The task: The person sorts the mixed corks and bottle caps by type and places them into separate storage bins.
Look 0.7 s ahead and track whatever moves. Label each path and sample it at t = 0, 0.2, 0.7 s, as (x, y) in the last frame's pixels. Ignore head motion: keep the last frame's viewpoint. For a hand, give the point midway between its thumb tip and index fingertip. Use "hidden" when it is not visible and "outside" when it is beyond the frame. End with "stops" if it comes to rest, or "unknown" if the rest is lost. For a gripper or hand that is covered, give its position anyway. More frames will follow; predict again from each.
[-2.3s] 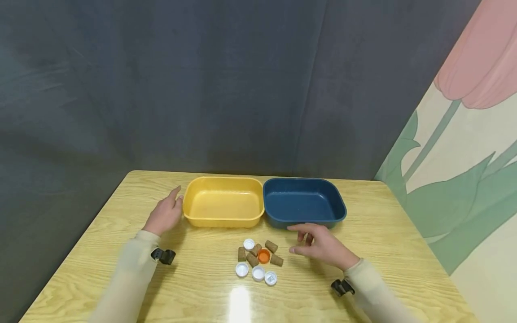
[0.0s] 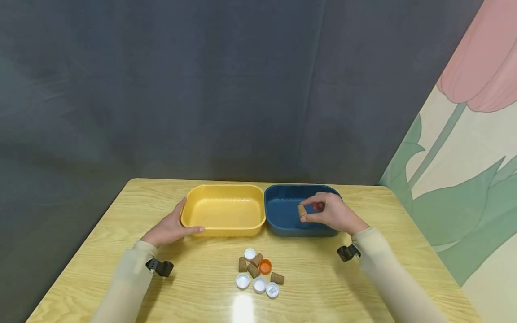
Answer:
brown cork: (302, 211) (306, 201) (308, 191)
right hand: (306, 214) (309, 204) (312, 193)

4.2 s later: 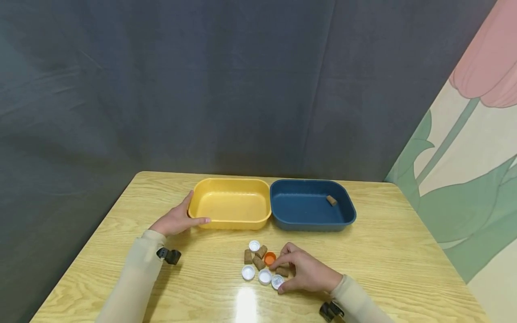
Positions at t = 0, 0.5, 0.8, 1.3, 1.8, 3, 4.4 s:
white bottle cap: (278, 282) (274, 284) (274, 284) (273, 281) (271, 269) (244, 193) (231, 193)
left hand: (206, 202) (206, 203) (207, 203) (206, 203) (204, 197) (198, 196) (199, 197)
right hand: (278, 282) (280, 287) (277, 287) (276, 286) (274, 273) (248, 198) (236, 196)

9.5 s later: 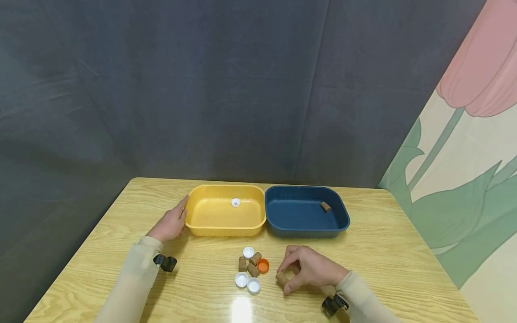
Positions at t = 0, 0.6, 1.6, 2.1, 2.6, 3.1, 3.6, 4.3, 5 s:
brown cork: (282, 279) (290, 260) (305, 203) (306, 192) (301, 194) (300, 198) (296, 208) stops
right hand: (286, 283) (295, 264) (308, 208) (309, 197) (306, 197) (304, 200) (302, 202) (298, 203) (287, 220)

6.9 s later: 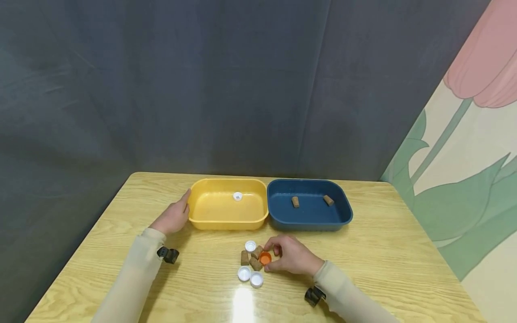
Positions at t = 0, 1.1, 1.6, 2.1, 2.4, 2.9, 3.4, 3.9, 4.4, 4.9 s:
orange bottle cap: (265, 258) (267, 257) (266, 246) (262, 220) (254, 203) (243, 188) (239, 186) (237, 192) stops
right hand: (270, 262) (269, 260) (269, 249) (264, 224) (256, 208) (246, 191) (241, 190) (240, 196) stops

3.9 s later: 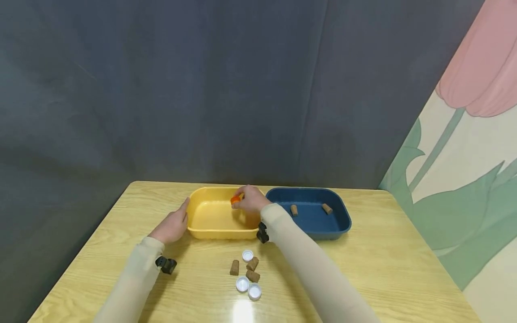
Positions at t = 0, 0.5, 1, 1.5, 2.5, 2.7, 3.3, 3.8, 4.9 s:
orange bottle cap: (236, 199) (235, 200) (235, 201) (235, 210) stops
right hand: (239, 203) (237, 203) (238, 205) (238, 204) (254, 266) (257, 271) (258, 272) (260, 260) (261, 258)

